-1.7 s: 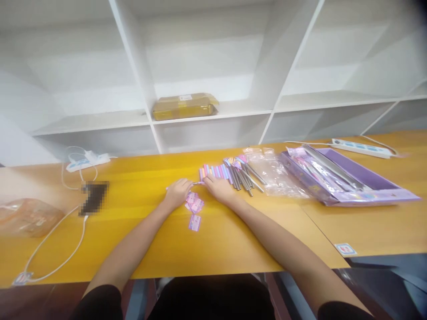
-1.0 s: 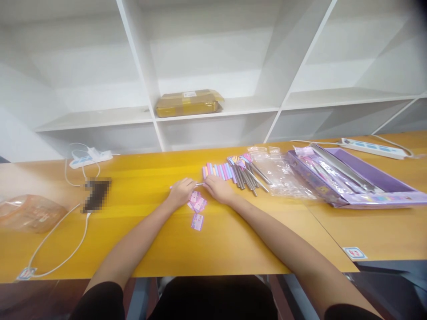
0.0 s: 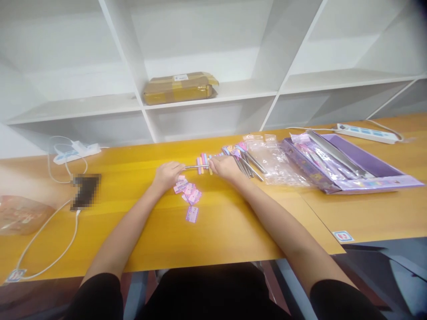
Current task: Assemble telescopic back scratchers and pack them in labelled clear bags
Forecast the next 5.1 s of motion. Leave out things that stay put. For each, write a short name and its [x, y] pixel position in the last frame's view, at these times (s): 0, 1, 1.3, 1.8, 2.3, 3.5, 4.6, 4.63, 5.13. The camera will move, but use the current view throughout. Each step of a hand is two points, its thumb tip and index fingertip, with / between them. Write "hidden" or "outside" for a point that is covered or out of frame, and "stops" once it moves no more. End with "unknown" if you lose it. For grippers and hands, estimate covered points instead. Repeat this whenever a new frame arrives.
purple telescopic back scratcher: [193, 167] [197, 141] [198, 141] [197, 140] [197, 139] [201, 137] [195, 144] [195, 144] [190, 155]
left hand: [182, 168]/[183, 170] [139, 144]/[138, 146] [141, 144]/[138, 147] [143, 144]/[142, 146] [142, 144]/[141, 145] [142, 139]/[142, 142] [174, 146]/[173, 148] [176, 146]/[174, 149] [185, 154]/[184, 156]
right hand: [209, 161]/[213, 167] [267, 126]/[271, 141] [267, 126]/[267, 139] [268, 126]/[267, 139] [269, 124]/[267, 137] [270, 122]/[270, 134] [225, 130]/[229, 141] [223, 131]/[226, 143] [203, 143]/[205, 155]

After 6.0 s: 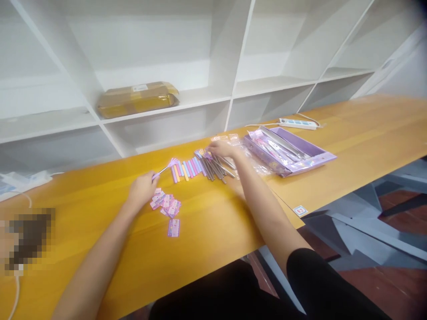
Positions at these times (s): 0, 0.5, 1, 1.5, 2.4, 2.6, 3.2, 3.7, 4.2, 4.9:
purple telescopic back scratcher: [161, 172] [155, 171] [158, 165] [154, 163] [203, 138] [199, 137] [179, 167] [174, 174] [176, 173] [177, 177]
clear plastic bag: hidden [246, 162] [214, 116] [165, 170] [137, 165] [115, 158] [134, 164] [150, 167] [134, 163] [129, 162]
left hand: [157, 178]/[156, 182] [151, 178]/[156, 171] [166, 175]/[167, 174] [164, 168]/[162, 172] [150, 164]/[150, 169] [127, 159]/[128, 163] [144, 163]/[146, 160] [156, 165]/[153, 166] [142, 159]/[137, 163] [141, 160]/[134, 165]
right hand: [208, 150]/[208, 153] [242, 152]/[247, 150] [228, 126]/[220, 122] [170, 169]/[168, 168] [199, 129]/[195, 135] [188, 133]/[188, 136] [161, 167]/[165, 169] [160, 163]/[168, 172] [164, 162]/[179, 175] [161, 170]/[176, 179]

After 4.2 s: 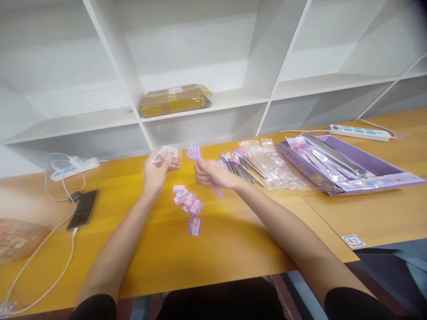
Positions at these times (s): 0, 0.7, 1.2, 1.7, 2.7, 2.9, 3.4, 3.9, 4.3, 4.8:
purple telescopic back scratcher: [206, 172] [205, 175] [204, 175] [204, 173] [180, 160] [179, 161] [182, 157] [179, 159] [180, 161] [175, 160]
clear plastic bag: [167, 157] [164, 155] [170, 159] [171, 159] [158, 153] [159, 154] [162, 151] [162, 154] [165, 157] [151, 147]
left hand: [174, 154]/[169, 157] [175, 155]/[167, 159] [181, 160]/[178, 159] [184, 162]/[183, 165] [170, 154]/[168, 156] [174, 156]/[175, 157] [166, 150]/[168, 155] [182, 161]/[175, 157] [192, 169]/[185, 164] [201, 179]/[197, 170]
right hand: [196, 159]/[207, 173] [191, 166]/[204, 177] [192, 167]/[195, 184] [190, 169]/[190, 176] [192, 166]/[195, 176] [191, 166]/[193, 176] [192, 163]/[194, 173] [192, 166]/[191, 173] [189, 166]/[193, 176] [186, 168]/[189, 167]

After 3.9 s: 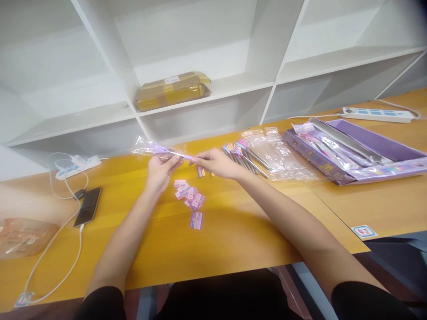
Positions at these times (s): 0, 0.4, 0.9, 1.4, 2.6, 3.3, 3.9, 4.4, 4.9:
purple telescopic back scratcher: [177, 154] [178, 156] [173, 154] [169, 152] [162, 149] [165, 144] [165, 144] [182, 149] [177, 139]
clear plastic bag: [159, 149] [162, 152] [147, 143] [150, 143] [152, 142] [158, 136] [159, 137] [179, 142] [171, 131]
left hand: [180, 156]/[172, 152] [191, 164]/[184, 158] [200, 174]/[197, 164] [180, 155]/[180, 156] [181, 157]/[180, 158] [190, 162]/[191, 168] [186, 163]/[185, 151] [189, 163]/[193, 166] [194, 171]/[194, 162]
right hand: [191, 160]/[190, 167] [187, 161]/[192, 171] [184, 163]/[188, 161] [185, 163]/[181, 159] [187, 169]/[185, 163] [187, 169]/[184, 162] [187, 173]/[186, 175] [189, 164]/[192, 166] [189, 164]/[192, 165]

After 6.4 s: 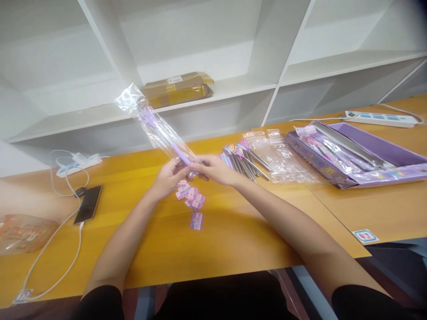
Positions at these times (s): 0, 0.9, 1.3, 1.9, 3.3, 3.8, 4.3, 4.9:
purple telescopic back scratcher: [168, 142] [174, 144] [177, 147] [179, 147] [174, 208] [178, 210] stops
clear plastic bag: [158, 131] [168, 134] [173, 139] [174, 138] [174, 201] [178, 204] stops
left hand: [195, 168]/[193, 165] [191, 174]/[194, 163] [187, 177]/[193, 171] [190, 174]/[193, 163] [181, 158]/[179, 157] [184, 158]/[184, 159] [188, 168]/[189, 168] [184, 162]/[180, 166]
right hand: [188, 166]/[192, 175] [191, 168]/[194, 179] [195, 172]/[196, 183] [195, 162]/[197, 174] [181, 196]/[187, 195] [188, 173]/[190, 177] [194, 164]/[195, 166] [195, 199]/[195, 192]

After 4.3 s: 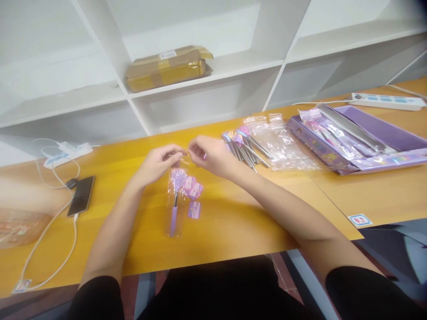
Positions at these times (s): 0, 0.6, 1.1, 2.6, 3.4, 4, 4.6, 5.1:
pink label card: hidden [189, 182] [192, 174] [178, 153] [177, 158] stops
left hand: [184, 157]/[184, 156] [179, 150]/[175, 154] [175, 149]/[178, 152] [176, 147]/[177, 148] [177, 150]/[179, 149] [178, 148]/[178, 147] [174, 143]/[174, 144] [168, 136]/[173, 142]
right hand: [190, 151]/[191, 154] [191, 188]/[192, 181] [195, 169]/[191, 168] [183, 153]/[186, 150] [185, 157]/[184, 158] [185, 160]/[182, 161] [186, 160]/[182, 153] [177, 163]/[187, 165]

